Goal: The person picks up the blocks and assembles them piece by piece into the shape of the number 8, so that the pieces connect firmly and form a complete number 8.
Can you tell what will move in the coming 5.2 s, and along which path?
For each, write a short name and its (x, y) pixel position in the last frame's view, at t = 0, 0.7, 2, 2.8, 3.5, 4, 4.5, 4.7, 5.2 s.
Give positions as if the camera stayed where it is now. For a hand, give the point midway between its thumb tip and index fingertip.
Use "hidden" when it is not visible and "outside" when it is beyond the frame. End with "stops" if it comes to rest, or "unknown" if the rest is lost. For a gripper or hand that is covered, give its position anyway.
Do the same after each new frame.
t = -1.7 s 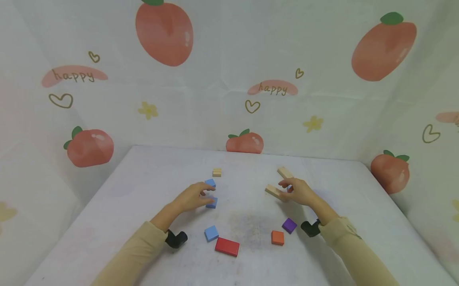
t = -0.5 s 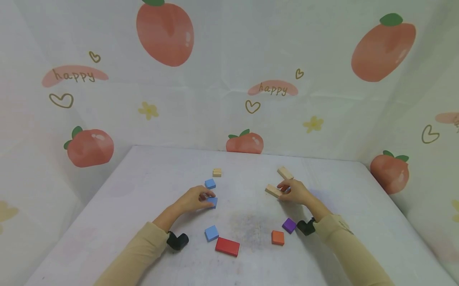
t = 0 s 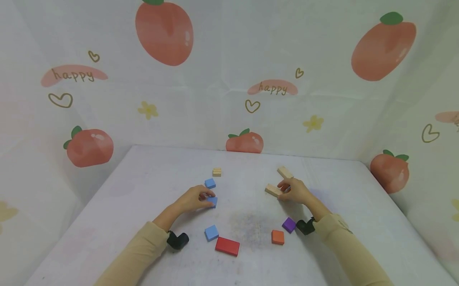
long plain wooden block: (275, 191) (269, 190) (250, 202) (245, 203) stops
right hand: (278, 194) (272, 193) (251, 203) (246, 205) (253, 206) stops

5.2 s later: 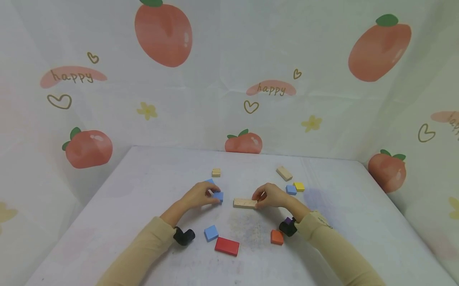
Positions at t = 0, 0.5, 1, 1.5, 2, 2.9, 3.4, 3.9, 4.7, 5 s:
blue square block: (218, 197) (222, 195) (227, 195) stops
left hand: (217, 199) (221, 197) (226, 196) (229, 196) (229, 197) (229, 197) (229, 195) (221, 197) (212, 227) (211, 235)

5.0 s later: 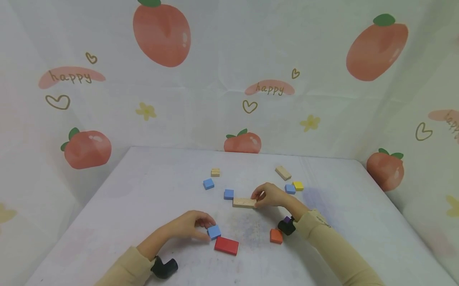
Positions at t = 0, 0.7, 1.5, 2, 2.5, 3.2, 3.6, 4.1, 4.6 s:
blue square block: (214, 232) (214, 232) (215, 219) (219, 211) (224, 208) (227, 209) stops
left hand: (210, 235) (211, 235) (212, 221) (216, 212) (221, 210) stops

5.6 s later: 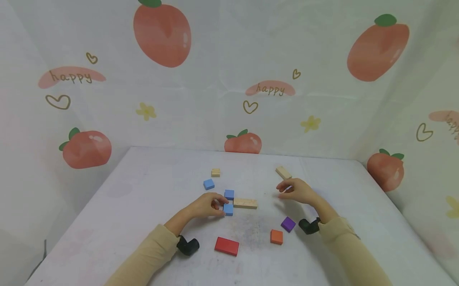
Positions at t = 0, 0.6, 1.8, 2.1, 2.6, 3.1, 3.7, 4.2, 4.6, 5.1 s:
blue square block: (290, 190) (290, 190) (290, 190) (288, 189) (280, 187) (270, 190) (262, 192) (261, 195) stops
right hand: (277, 194) (290, 190) (291, 191) (290, 190) (281, 189) (271, 191) (262, 194) (262, 196) (261, 199) (260, 200)

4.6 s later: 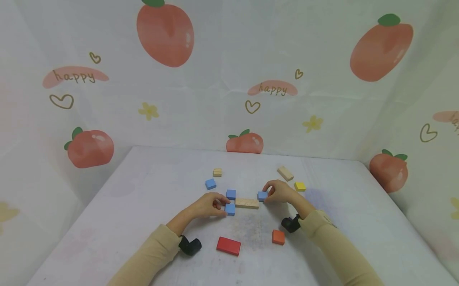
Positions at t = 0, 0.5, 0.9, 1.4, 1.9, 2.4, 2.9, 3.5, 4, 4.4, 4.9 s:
purple square block: (289, 225) (289, 225) (289, 225) (289, 225) (289, 225) (289, 225) (289, 225) (290, 224) (290, 225) (287, 221) (279, 214)
right hand: (263, 199) (262, 200) (262, 200) (263, 200) (268, 199) (279, 207) (289, 220) (290, 227) (291, 228) (287, 224) (279, 217)

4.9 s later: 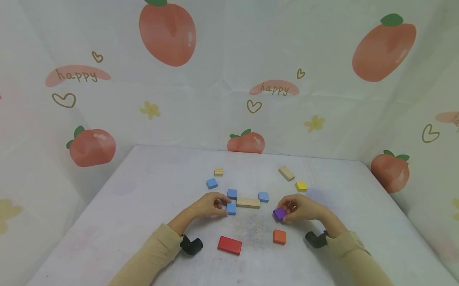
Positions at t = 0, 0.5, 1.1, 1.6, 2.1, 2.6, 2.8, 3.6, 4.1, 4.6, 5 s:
purple square block: (280, 214) (272, 212) (267, 212) stops
right hand: (280, 217) (272, 214) (267, 214) (265, 214) (266, 215) (265, 215) (265, 215) (269, 214) (278, 220) (282, 234) (283, 239)

